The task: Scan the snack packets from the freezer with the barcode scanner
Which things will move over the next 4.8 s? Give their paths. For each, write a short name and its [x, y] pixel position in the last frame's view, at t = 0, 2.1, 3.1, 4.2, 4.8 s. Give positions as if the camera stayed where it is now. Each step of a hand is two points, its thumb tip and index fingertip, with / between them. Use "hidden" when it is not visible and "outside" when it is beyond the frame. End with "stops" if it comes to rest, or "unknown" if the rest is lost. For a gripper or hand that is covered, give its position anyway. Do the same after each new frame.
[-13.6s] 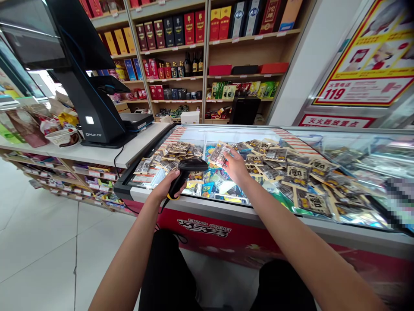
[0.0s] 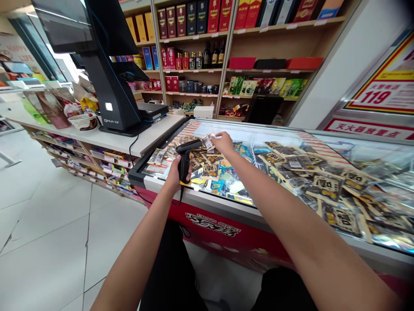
tan and black snack packet: hidden hidden [232, 145] [213, 142] [213, 142]
left hand: [181, 152]/[191, 161] [188, 158]/[194, 168] [180, 154]/[189, 162] [183, 154]/[191, 162] [183, 154]/[191, 162]

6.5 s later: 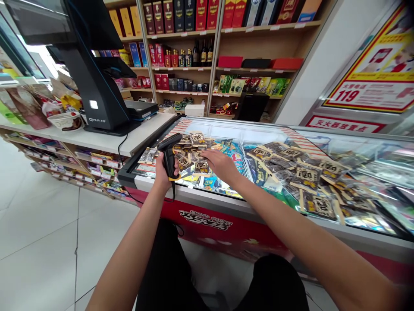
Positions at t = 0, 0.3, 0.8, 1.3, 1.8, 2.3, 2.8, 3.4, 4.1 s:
black barcode scanner: [169, 151] [170, 152] [171, 151] [172, 151] [179, 155] [183, 157] [183, 158] [169, 151] [171, 151]
tan and black snack packet: hidden hidden hidden [256, 142] [236, 139] [224, 151] [223, 151] [202, 156] hidden
left hand: [163, 147]/[176, 156] [164, 147]/[176, 156] [166, 149]/[177, 156] [167, 148]/[178, 157] [176, 153]/[185, 160] [179, 155]/[189, 162] [179, 157]/[189, 162] [161, 146]/[174, 156] [166, 148]/[177, 156]
right hand: [208, 160]/[198, 157] [190, 158]/[187, 157] [247, 154]/[256, 148] [258, 143]/[259, 141] [233, 142]/[239, 140] [217, 157]/[218, 152] [217, 157]/[217, 153] [208, 155]/[204, 152] [238, 149]/[241, 147]

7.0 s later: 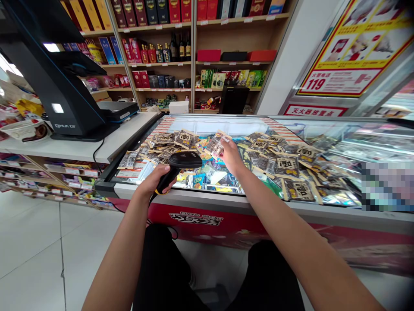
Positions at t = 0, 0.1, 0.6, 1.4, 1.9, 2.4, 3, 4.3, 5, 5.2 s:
black barcode scanner: [178, 166] [178, 166] [178, 166] [153, 153] [151, 154] [155, 154] [158, 155] [150, 154] stops
tan and black snack packet: [218, 144] [218, 144] [218, 144] [175, 131] hidden hidden hidden hidden hidden hidden
tan and black snack packet: hidden hidden hidden hidden hidden hidden [237, 144] [206, 134] [186, 141] [186, 141]
left hand: [172, 165]/[179, 176] [172, 165]/[179, 175] [171, 166]/[177, 177] [147, 153]/[160, 161] [145, 153]/[158, 160] [151, 154]/[160, 162] [155, 155]/[165, 161] [146, 153]/[158, 161] stops
right hand: [218, 138]/[219, 139] [218, 138]/[219, 139] [218, 137]/[218, 140] [177, 130]/[172, 130] [210, 144]/[209, 138] unknown

